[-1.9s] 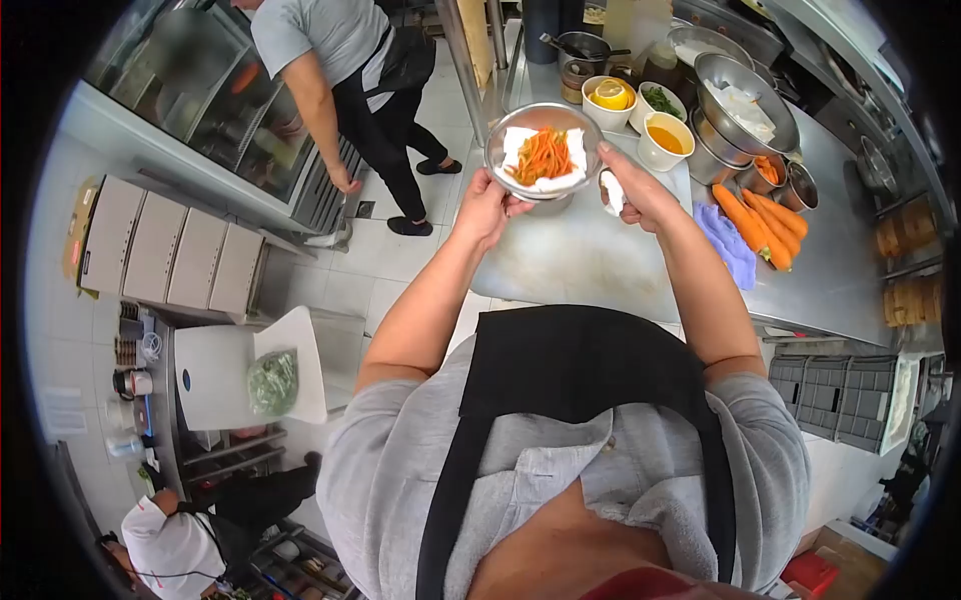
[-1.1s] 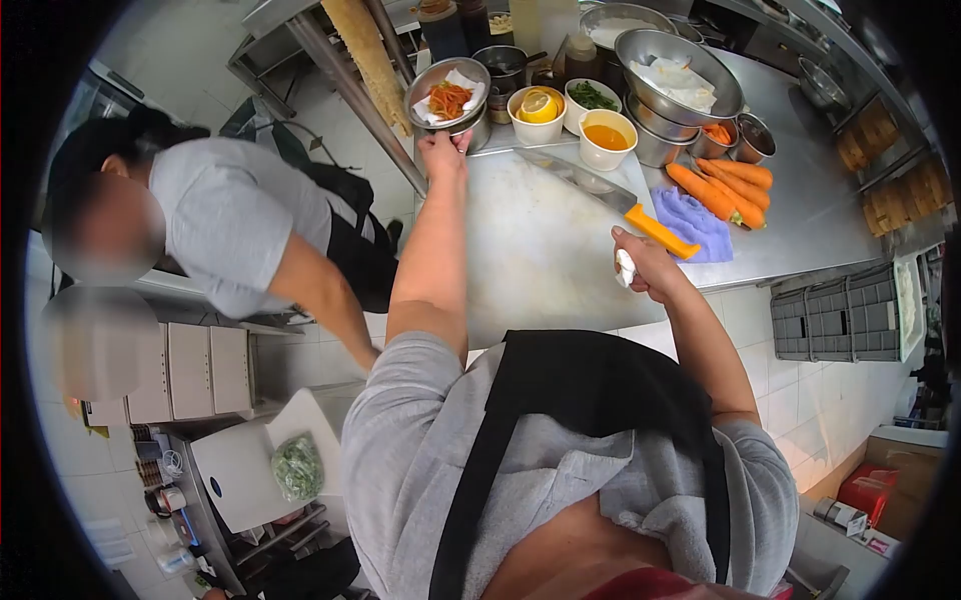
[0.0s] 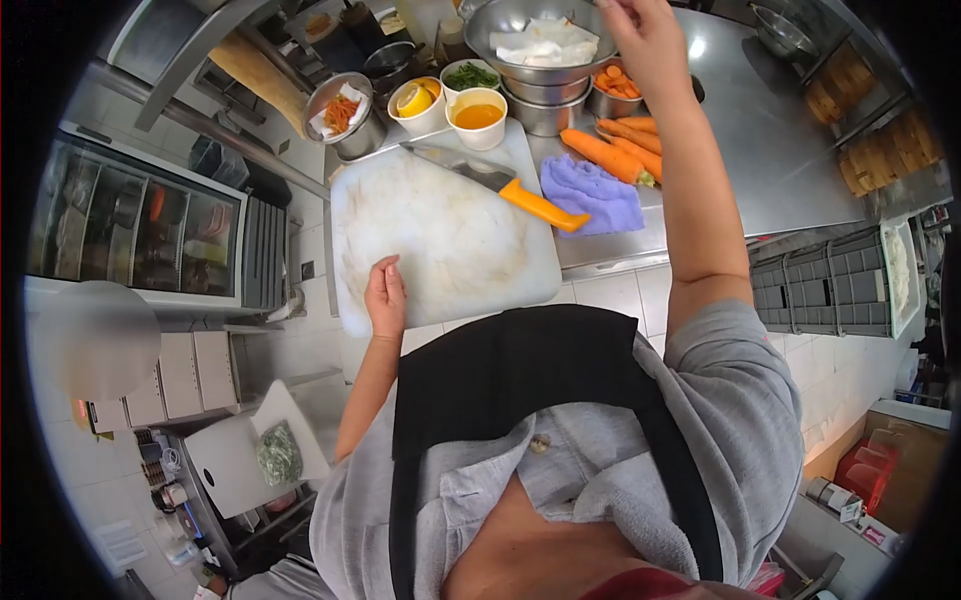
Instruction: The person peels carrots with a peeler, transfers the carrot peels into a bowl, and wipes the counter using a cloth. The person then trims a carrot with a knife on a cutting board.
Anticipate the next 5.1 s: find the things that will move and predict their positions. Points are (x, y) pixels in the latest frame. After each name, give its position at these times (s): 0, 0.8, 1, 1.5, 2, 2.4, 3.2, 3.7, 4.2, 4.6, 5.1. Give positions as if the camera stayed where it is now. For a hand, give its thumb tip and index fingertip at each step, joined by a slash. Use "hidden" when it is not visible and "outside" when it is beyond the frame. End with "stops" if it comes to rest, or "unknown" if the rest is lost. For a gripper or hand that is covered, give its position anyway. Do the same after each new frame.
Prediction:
knife with orange handle: (497, 181) (496, 183) (474, 193) (446, 206) stops
purple cloth: (593, 195) (593, 195) (593, 195) (587, 210) (760, 186) (608, 195) (588, 208) stops
peeler with black handle: hidden hidden hidden hidden hidden hidden hidden hidden (717, 159) (767, 164) (782, 167)
left hand: (392, 266)/(398, 259) (404, 266)/(408, 277) (397, 263)/(405, 266) (449, 267)/(450, 258) (624, 217)/(629, 210) (418, 91)/(418, 80) (372, 56)/(370, 58) (368, 55)/(358, 48) (723, 188)/(715, 186) (731, 160)/(728, 140) (703, 148)/(708, 124)
right hand: (609, 8)/(606, 0) (552, 235)/(552, 204) (522, 259)/(521, 228) (571, 228)/(567, 201) (771, 184)/(775, 175) (635, 217)/(629, 192) (637, 213)/(630, 201) (646, 222)/(637, 213) (744, 193)/(726, 171) (766, 183)/(761, 180) (785, 185)/(778, 188)

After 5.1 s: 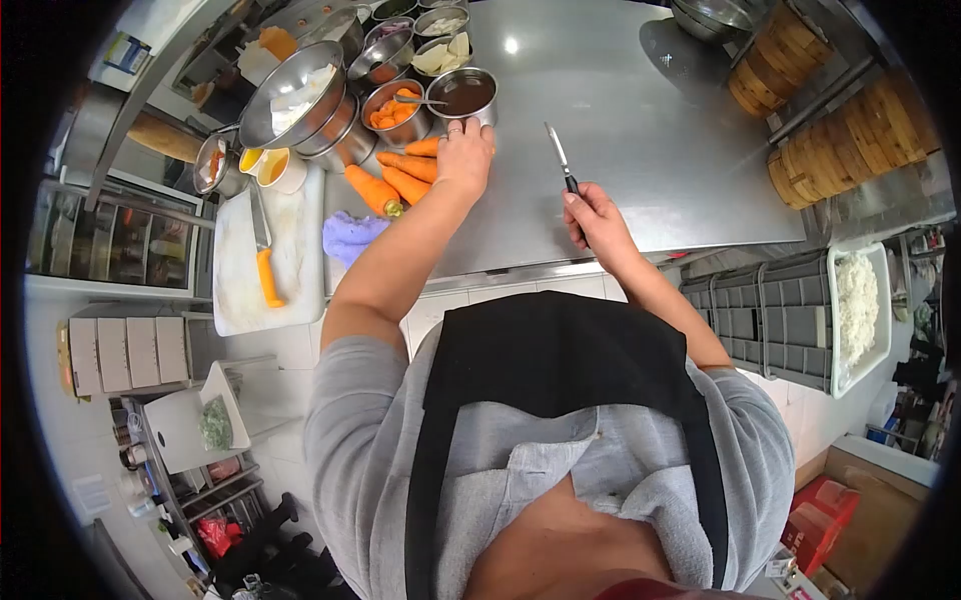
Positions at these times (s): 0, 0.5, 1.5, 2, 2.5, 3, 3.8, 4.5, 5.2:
peeler with black handle: (568, 171) (652, 162) (608, 185) (615, 120) (614, 200) (604, 172) (610, 179) (614, 159) (610, 145)
carrot: (414, 167) (580, 163) (577, 170) (568, 176) (577, 161) (578, 165) (575, 152) (573, 164) (572, 166)
left hand: (479, 162)/(482, 133) (560, 164)/(573, 170) (561, 163)/(586, 178) (554, 167)/(581, 184) (562, 150)/(581, 161) (562, 157)/(584, 167) (562, 142)/(580, 152) (557, 155)/(575, 162) (558, 160)/(579, 167)
right hand: (566, 196)/(566, 201) (645, 179)/(647, 178) (617, 191)/(621, 190) (617, 124)/(625, 130) (623, 210)/(628, 207) (610, 177)/(616, 178) (621, 191)/(628, 189) (626, 170)/(630, 169) (612, 150)/(617, 152)

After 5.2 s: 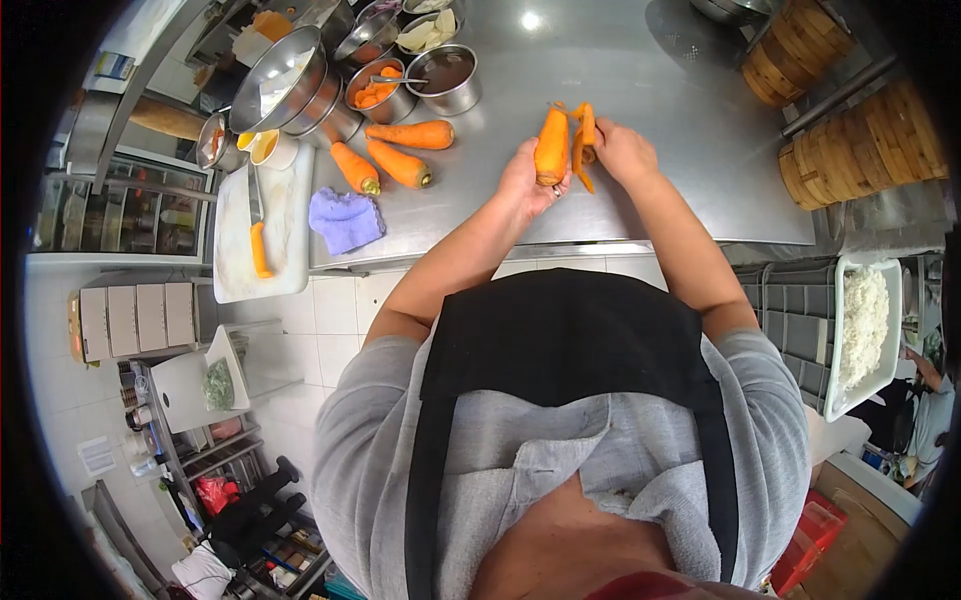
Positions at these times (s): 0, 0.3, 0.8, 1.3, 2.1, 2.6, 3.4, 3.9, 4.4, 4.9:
peeler with black handle: (592, 124) (592, 109) (587, 160) (614, 113) (586, 116) (586, 133) (578, 108) (578, 131) (575, 146) (583, 94)
carrot: (551, 145) (548, 148) (559, 127) (552, 148) (552, 136) (549, 130) (546, 135) (541, 127) (546, 120) (538, 143)
left hand: (532, 139)/(556, 147) (532, 137)/(558, 148) (545, 113)/(563, 120) (534, 138)/(556, 148) (534, 125)/(557, 136) (536, 110)/(556, 119) (527, 122)/(551, 128) (523, 113)/(550, 121) (529, 112)/(549, 110) (521, 133)/(542, 139)
right hand: (592, 129)/(600, 132) (594, 114)/(602, 115) (598, 175)/(611, 173) (616, 117)/(627, 120) (588, 116)/(597, 122) (590, 142)/(603, 144) (578, 112)/(587, 115) (583, 140)/(596, 143) (582, 154)/(595, 156) (581, 97)/(593, 99)

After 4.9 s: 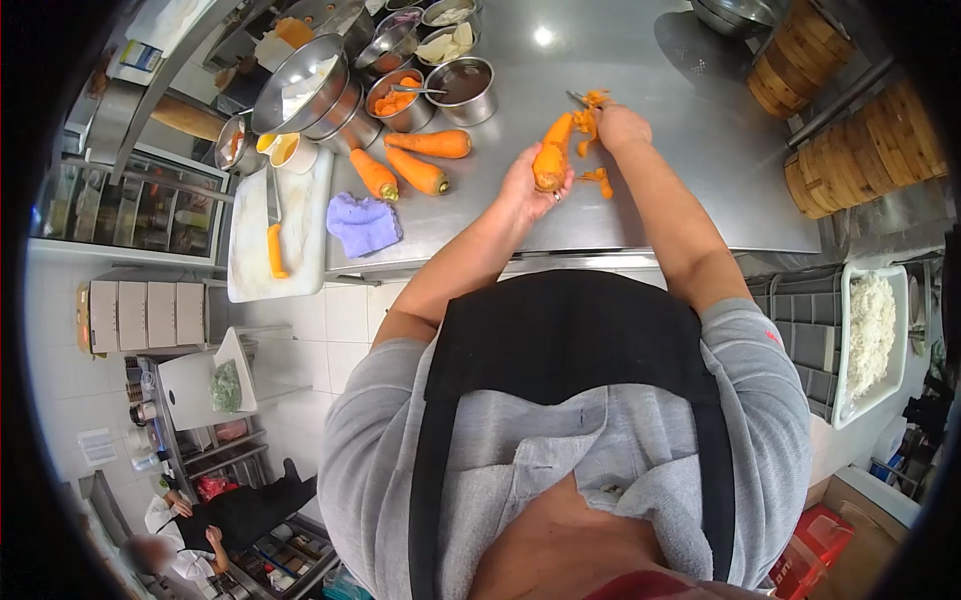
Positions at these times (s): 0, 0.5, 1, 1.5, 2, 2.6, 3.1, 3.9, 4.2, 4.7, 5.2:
peeler with black handle: (595, 106) (580, 155) (589, 139) (568, 146) (580, 144) (574, 158) (593, 125) (573, 116) (595, 106) (580, 160) (605, 124)
carrot: (553, 153) (555, 139) (558, 149) (555, 145) (551, 138) (548, 131) (553, 138) (550, 143) (550, 140) (558, 131) (554, 139)
left hand: (536, 143)/(556, 150) (534, 129)/(558, 138) (538, 137)/(561, 148) (534, 135)/(557, 145) (537, 125)/(558, 130) (530, 128)/(551, 129) (533, 130)/(557, 139) (533, 133)/(558, 142) (535, 129)/(558, 142) (547, 125)/(568, 127) (539, 131)/(561, 138)
right hand: (593, 109)/(604, 112) (586, 158)/(593, 160) (589, 147)/(596, 147) (574, 151)/(583, 154) (587, 148)/(592, 155) (582, 169)/(593, 171) (596, 133)/(606, 139) (576, 119)/(586, 125) (594, 110)/(602, 113) (586, 172)/(601, 175) (608, 129)/(617, 133)

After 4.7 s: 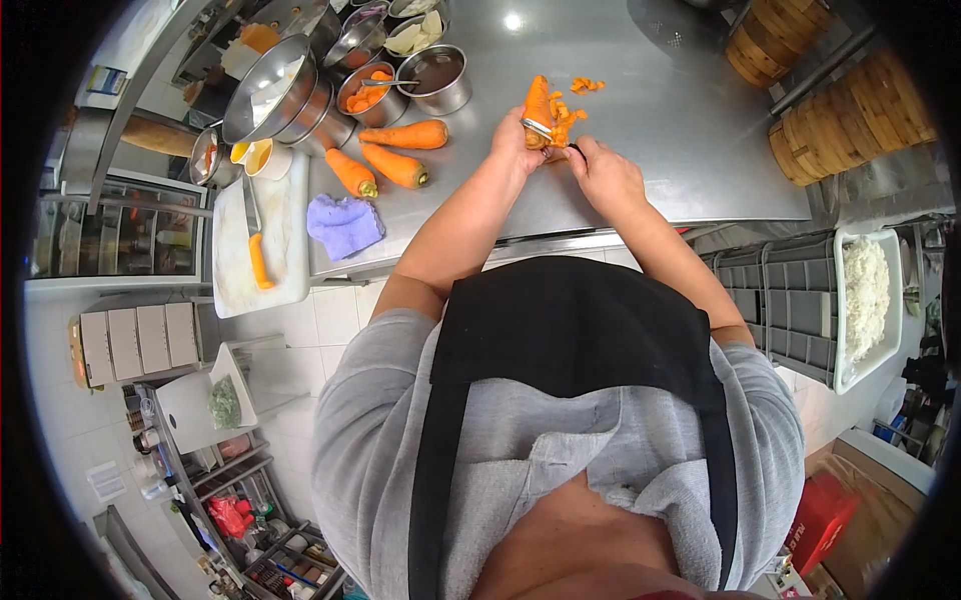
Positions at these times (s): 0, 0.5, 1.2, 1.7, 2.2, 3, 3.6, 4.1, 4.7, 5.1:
peeler with black handle: (562, 139) (584, 102) (553, 89) (558, 120) (547, 131) (573, 92) (551, 131) (572, 89) (574, 110) (580, 116)
carrot: (536, 112) (533, 121) (530, 124) (524, 111) (518, 107) (520, 120) (528, 107) (521, 123) (538, 122) (507, 109)
left hand: (525, 107)/(547, 107) (516, 114)/(540, 119) (514, 116)/(540, 122) (514, 104)/(535, 108) (505, 101)/(527, 99) (507, 108)/(532, 115) (512, 100)/(533, 103) (504, 110)/(533, 116) (523, 110)/(546, 117) (502, 111)/(493, 106)
right hand: (569, 152)/(584, 153) (588, 107)/(597, 110) (558, 94)/(567, 99) (573, 132)/(580, 129) (562, 139)/(570, 141) (574, 96)/(583, 99) (563, 139)/(575, 142) (577, 96)/(587, 101) (576, 111)/(587, 118) (580, 110)/(575, 128)

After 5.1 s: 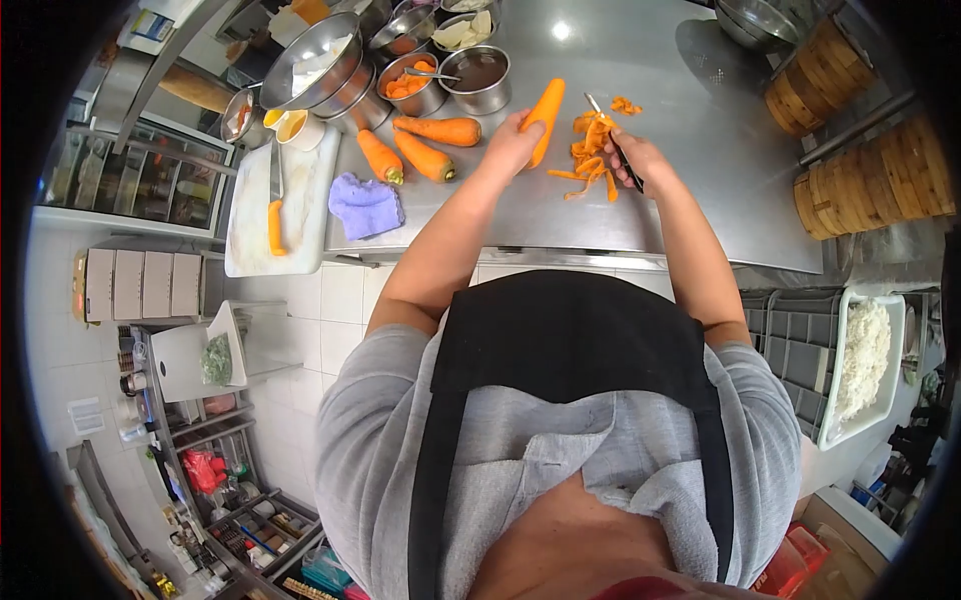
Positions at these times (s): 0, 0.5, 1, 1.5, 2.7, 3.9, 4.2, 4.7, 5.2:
peeler with black handle: (613, 138) (603, 118) (659, 143) (642, 134) (622, 142) (606, 161) (590, 148) (606, 99) (644, 131)
carrot: (542, 120) (508, 145) stops
carrot: (441, 130) (441, 130) (441, 130) (441, 130) (415, 136) (586, 123) (581, 125) (573, 132) (586, 125)
left hand: (538, 121)/(529, 114) (600, 122)/(583, 97) (606, 139)/(606, 108) (574, 142)/(580, 138) (403, 113)/(422, 118) (571, 114)/(590, 123) (562, 119)/(583, 129) (557, 124)/(580, 139) (579, 114)/(595, 131)
right hand: (614, 133)/(606, 149) (619, 132)/(626, 121) (672, 147)/(663, 161) (641, 138)/(648, 138) (615, 154)/(610, 153) (613, 172)/(626, 179) (599, 157)/(611, 167) (612, 99)/(618, 108) (652, 141)/(661, 138)

